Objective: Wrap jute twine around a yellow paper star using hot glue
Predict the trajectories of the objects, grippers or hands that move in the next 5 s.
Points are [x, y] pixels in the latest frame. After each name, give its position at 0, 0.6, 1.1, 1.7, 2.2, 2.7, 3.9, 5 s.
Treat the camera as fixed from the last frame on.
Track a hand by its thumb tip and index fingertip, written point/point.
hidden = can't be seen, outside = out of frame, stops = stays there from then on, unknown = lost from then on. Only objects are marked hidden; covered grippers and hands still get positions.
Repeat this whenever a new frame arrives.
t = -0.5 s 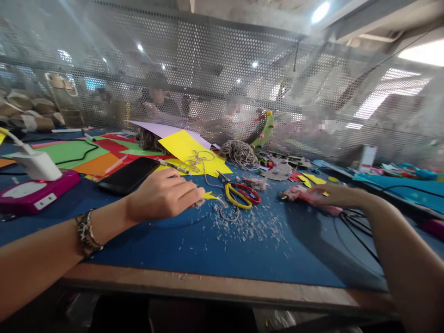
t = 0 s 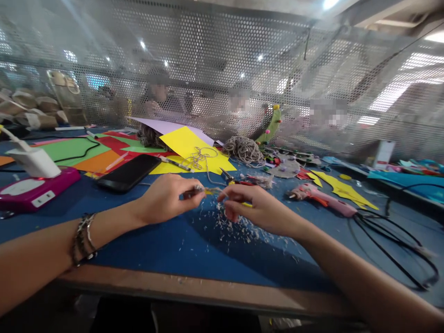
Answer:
yellow paper star partly wrapped in twine: [204, 191] [211, 222] [210, 201] [206, 195] [212, 217] [217, 227] [213, 205] [213, 202]
strand of jute twine: [216, 191] [226, 215] [222, 197] [220, 199] [224, 218] [228, 225] [224, 199] [222, 197]
left hand: [203, 194]/[197, 201] [212, 225]/[206, 235] [210, 204]/[209, 216] [209, 198]/[204, 210] [213, 221]/[203, 232] [215, 231]/[211, 241] [212, 204]/[209, 221] [213, 202]/[210, 218]
right hand: [224, 203]/[219, 203] [230, 203]/[230, 210] [227, 205]/[229, 213] [226, 216]/[226, 219] [229, 217]/[241, 229] [225, 214]/[238, 229] [225, 203]/[227, 202] [224, 206]/[216, 205]

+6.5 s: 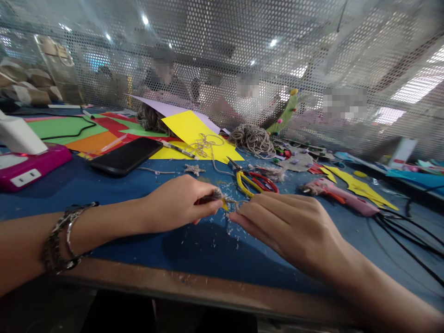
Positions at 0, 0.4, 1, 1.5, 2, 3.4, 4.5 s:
yellow paper star partly wrapped in twine: [221, 199] [225, 222] [228, 215] [224, 184] [217, 177] [221, 188] [229, 214]
strand of jute twine: [230, 206] [234, 222] [243, 217] [240, 184] [232, 180] [233, 190] [244, 214]
left hand: [224, 205]/[206, 216] [223, 224]/[210, 229] [228, 216]/[220, 229] [224, 186]/[219, 203] [217, 178]/[212, 194] [222, 189]/[213, 204] [227, 215]/[219, 230]
right hand: [236, 218]/[246, 227] [236, 216]/[254, 231] [238, 204]/[251, 222] [242, 195]/[242, 212] [237, 203]/[234, 203] [238, 214]/[241, 224] [239, 201]/[249, 219]

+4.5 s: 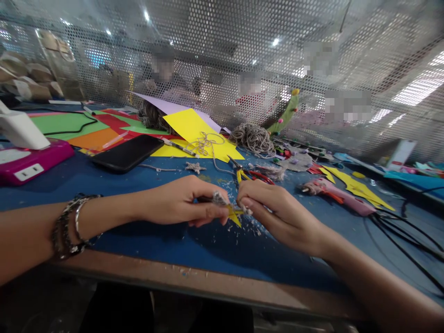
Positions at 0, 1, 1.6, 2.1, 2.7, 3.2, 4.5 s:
yellow paper star partly wrapped in twine: [230, 210] [218, 182] [225, 222] [228, 226] [224, 186] [222, 193] [229, 206]
strand of jute twine: [244, 210] [233, 186] [238, 215] [240, 219] [236, 186] [232, 196] [242, 202]
left hand: [228, 211]/[220, 225] [219, 183]/[210, 197] [225, 227]/[211, 235] [228, 226]/[216, 240] [223, 185]/[214, 202] [223, 196]/[209, 208] [229, 207]/[226, 225]
right hand: [240, 198]/[249, 216] [240, 203]/[244, 209] [239, 202]/[242, 208] [234, 203]/[239, 214] [235, 200]/[236, 210] [240, 206]/[238, 209] [235, 206]/[235, 214]

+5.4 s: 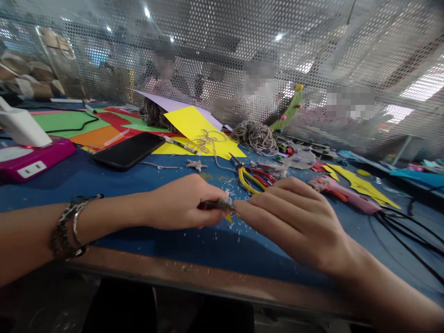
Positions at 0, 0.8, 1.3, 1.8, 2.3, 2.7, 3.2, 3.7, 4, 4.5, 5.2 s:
yellow paper star partly wrapped in twine: [225, 208] [231, 201] [226, 191] [227, 219] [231, 199] [226, 183] [226, 202] [227, 221] [232, 214] [232, 186] [226, 203]
strand of jute twine: [233, 209] [244, 198] [238, 193] [239, 216] [244, 193] [237, 187] [235, 204] [238, 214] [243, 210] [242, 184] [235, 204]
left hand: [224, 209]/[209, 219] [229, 202]/[224, 220] [229, 194]/[218, 209] [227, 221]/[221, 233] [230, 199]/[225, 216] [226, 185]/[219, 201] [227, 208]/[216, 221] [227, 224]/[221, 237] [229, 215]/[226, 233] [231, 186]/[230, 202] [229, 207]/[215, 219]
right hand: [248, 214]/[238, 212] [238, 204]/[235, 210] [245, 206]/[244, 208] [241, 204]/[241, 208] [239, 203]/[236, 211] [241, 202]/[238, 201] [249, 205]/[243, 209] [241, 201]/[240, 205] [243, 199]/[241, 205] [239, 201]/[235, 208] [244, 206]/[240, 207]

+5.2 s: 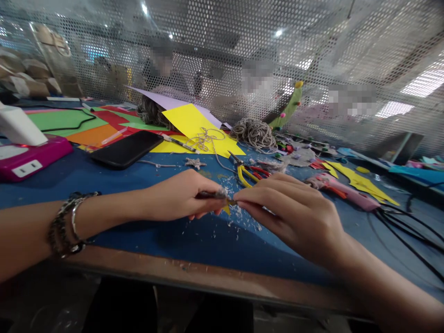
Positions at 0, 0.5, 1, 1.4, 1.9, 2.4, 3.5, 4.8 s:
yellow paper star partly wrapped in twine: [225, 201] [227, 211] [224, 183] [225, 195] [226, 216] [229, 200] [227, 213] [225, 199]
strand of jute twine: [234, 202] [240, 207] [235, 185] [232, 197] [234, 209] [241, 197] [236, 212] [231, 200]
left hand: [228, 205]/[213, 217] [230, 214]/[218, 230] [227, 182]/[218, 199] [228, 198]/[218, 213] [231, 222]/[219, 234] [231, 201]/[224, 222] [231, 217]/[218, 230] [231, 201]/[215, 216]
right hand: [243, 204]/[239, 204] [243, 194]/[240, 199] [240, 204]/[236, 203] [245, 201]/[239, 206] [240, 202]/[234, 203] [237, 198]/[232, 202] [239, 203]/[238, 206] [240, 202]/[235, 202]

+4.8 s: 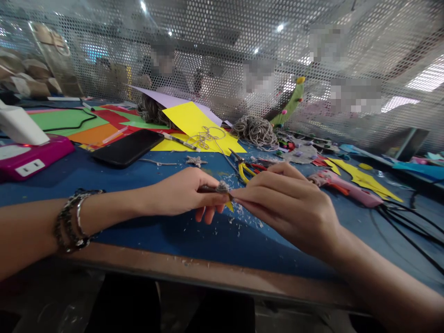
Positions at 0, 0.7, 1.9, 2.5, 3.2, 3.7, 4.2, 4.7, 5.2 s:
yellow paper star partly wrapped in twine: [226, 196] [228, 215] [226, 227] [232, 229] [230, 229] stops
strand of jute twine: [232, 197] [234, 208] [236, 222] [240, 231] [240, 234] [237, 200] [240, 231] [245, 235] [249, 237]
left hand: [232, 198]/[216, 213] [228, 217]/[223, 226] [234, 253]/[218, 225] [229, 241]/[232, 239] [228, 238]/[240, 228] [228, 237]/[232, 229] stops
right hand: [241, 199]/[235, 199] [237, 197]/[237, 202] [235, 216]/[236, 220] [238, 220]/[238, 225] [236, 213]/[237, 216] [249, 227]/[246, 223] [248, 236]/[245, 240] [259, 241]/[250, 243] [271, 240]/[268, 249]

